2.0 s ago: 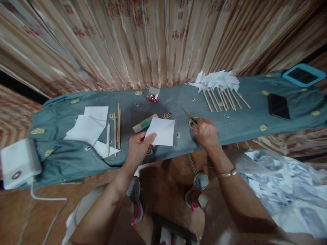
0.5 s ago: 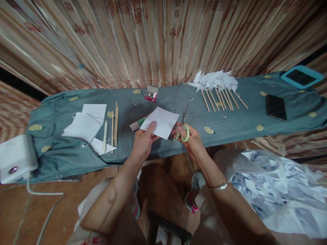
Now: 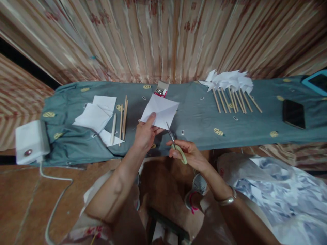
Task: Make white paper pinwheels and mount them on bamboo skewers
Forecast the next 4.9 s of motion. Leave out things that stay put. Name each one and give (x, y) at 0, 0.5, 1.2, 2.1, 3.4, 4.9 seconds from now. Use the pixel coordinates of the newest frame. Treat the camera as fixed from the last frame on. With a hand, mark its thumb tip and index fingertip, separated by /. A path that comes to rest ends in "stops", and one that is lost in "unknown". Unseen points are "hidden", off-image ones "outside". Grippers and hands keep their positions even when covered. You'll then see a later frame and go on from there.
left hand: (157, 112)/(158, 112) (157, 112)/(158, 114) (157, 113)/(158, 115) (159, 115)/(159, 115) (162, 116)/(162, 117) (156, 113)/(156, 113)

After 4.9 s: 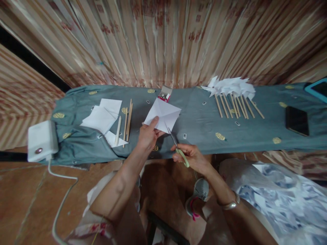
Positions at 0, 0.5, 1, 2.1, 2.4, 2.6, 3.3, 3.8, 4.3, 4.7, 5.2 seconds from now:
white paper square: (163, 115) (174, 129) (183, 128) (162, 116) (158, 114) (162, 116) (165, 118) stops
green-handled scissors: (176, 145) (206, 130) (203, 126) (178, 148) stops
left hand: (160, 116)/(160, 116) (172, 127)/(169, 127) (172, 122)/(180, 126) (166, 122)/(162, 119) (164, 119)/(160, 118) (166, 121)/(162, 120) (170, 123)/(165, 122) (171, 123)/(166, 122) (169, 124)/(165, 122) (168, 125)/(165, 123) (170, 127)/(166, 125)
right hand: (172, 158)/(172, 153) (194, 137)/(195, 132) (189, 134)/(195, 129) (173, 158)/(172, 156) (173, 158)/(172, 157) (172, 159)/(171, 157) (173, 156)/(173, 156) stops

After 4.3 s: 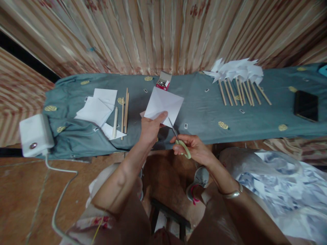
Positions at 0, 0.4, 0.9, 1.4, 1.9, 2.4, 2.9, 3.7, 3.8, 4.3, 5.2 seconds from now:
white paper square: (164, 107) (164, 107) (166, 109) (167, 110) (168, 110) (169, 110) (168, 110) (166, 108) (163, 106) (179, 124) (190, 121)
green-handled scissors: (177, 137) (178, 138) (179, 138) (179, 137) (180, 137) (179, 136) (179, 136) (177, 138) (177, 139) (208, 118) (215, 110)
left hand: (168, 113)/(164, 111) (167, 114)/(164, 113) (169, 116)/(165, 115) (171, 117)/(166, 115) (172, 118)/(167, 116) (172, 118)/(168, 116) (171, 118)/(167, 116) (168, 114)/(164, 111) (166, 112)/(162, 108) (180, 129)/(177, 124) (179, 128)/(174, 134)
right hand: (172, 148)/(172, 145) (172, 149)/(173, 144) (172, 148)/(173, 145) (172, 148)/(173, 143) (172, 148)/(174, 142) (172, 147)/(174, 142) (172, 147)/(174, 143) (171, 150)/(173, 145) (172, 151)/(173, 146) (197, 122)/(197, 120) (200, 114)/(206, 111)

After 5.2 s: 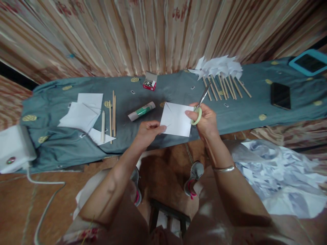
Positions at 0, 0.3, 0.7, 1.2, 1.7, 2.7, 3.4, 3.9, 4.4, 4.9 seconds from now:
white paper square: (177, 119) (180, 115) (182, 110) (165, 115) (146, 107) (149, 109) (148, 108) (150, 110) stops
green-handled scissors: (199, 107) (203, 104) (207, 102) (187, 106) (170, 126) (165, 136) stops
left hand: (167, 127)/(162, 133) (164, 126)/(162, 130) (158, 120)/(158, 122) (162, 115)/(164, 113) (140, 107)/(145, 105) (142, 110)/(148, 106) (141, 109)/(147, 106) (143, 111)/(149, 107) stops
right hand: (185, 112)/(191, 108) (189, 109)/(194, 105) (191, 106)/(197, 103) (174, 108)/(179, 108) (167, 129)/(163, 130) (161, 144)/(162, 145) (160, 145)/(162, 144) stops

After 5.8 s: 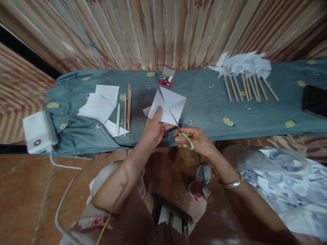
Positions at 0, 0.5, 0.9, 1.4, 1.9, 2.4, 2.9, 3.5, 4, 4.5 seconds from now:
white paper square: (168, 106) (168, 106) (167, 105) (164, 103) (190, 130) (191, 111) (170, 103) (163, 106) (166, 105) (166, 106)
green-handled scissors: (180, 131) (181, 131) (180, 131) (200, 131) (217, 117) (220, 112) (198, 117) (181, 135) stops
left hand: (161, 107)/(167, 103) (162, 107)/(167, 104) (162, 106)/(168, 104) (161, 102)/(162, 100) (189, 124)/(185, 126) (200, 123)/(192, 122) (177, 114)/(170, 113) (170, 113)/(165, 115) (172, 114)/(167, 114) (173, 115)/(167, 115)
right hand: (173, 140)/(175, 139) (174, 139)/(175, 139) (173, 139)/(174, 140) (195, 139)/(192, 139) (203, 128)/(205, 121) (203, 116)/(207, 112) (186, 119)/(185, 121) (177, 144)/(172, 143) (178, 143)/(175, 145) (177, 146)/(176, 146)

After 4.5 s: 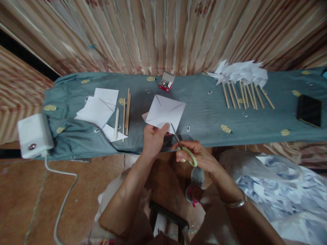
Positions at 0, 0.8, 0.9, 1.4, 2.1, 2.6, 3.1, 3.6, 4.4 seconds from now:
white paper square: (166, 113) (164, 113) (164, 113) (166, 113) (170, 114) (170, 115) (168, 115) (166, 114) (178, 122)
green-handled scissors: (181, 146) (180, 144) (180, 144) (180, 144) (181, 143) (181, 143) (181, 143) (180, 146) (204, 119)
left hand: (172, 123)/(166, 122) (170, 123)/(165, 123) (170, 123)/(165, 123) (172, 124)/(166, 125) (175, 126)/(169, 123) (176, 126)/(169, 123) (176, 126)/(169, 124) (172, 124)/(166, 122) (184, 128)/(176, 121)
right hand: (175, 155)/(175, 154) (173, 156)/(173, 153) (173, 155)/(173, 152) (173, 154)/(172, 150) (173, 154)/(174, 149) (174, 152)/(174, 149) (172, 153)/(174, 150) (172, 157)/(173, 152) (204, 124)/(210, 118)

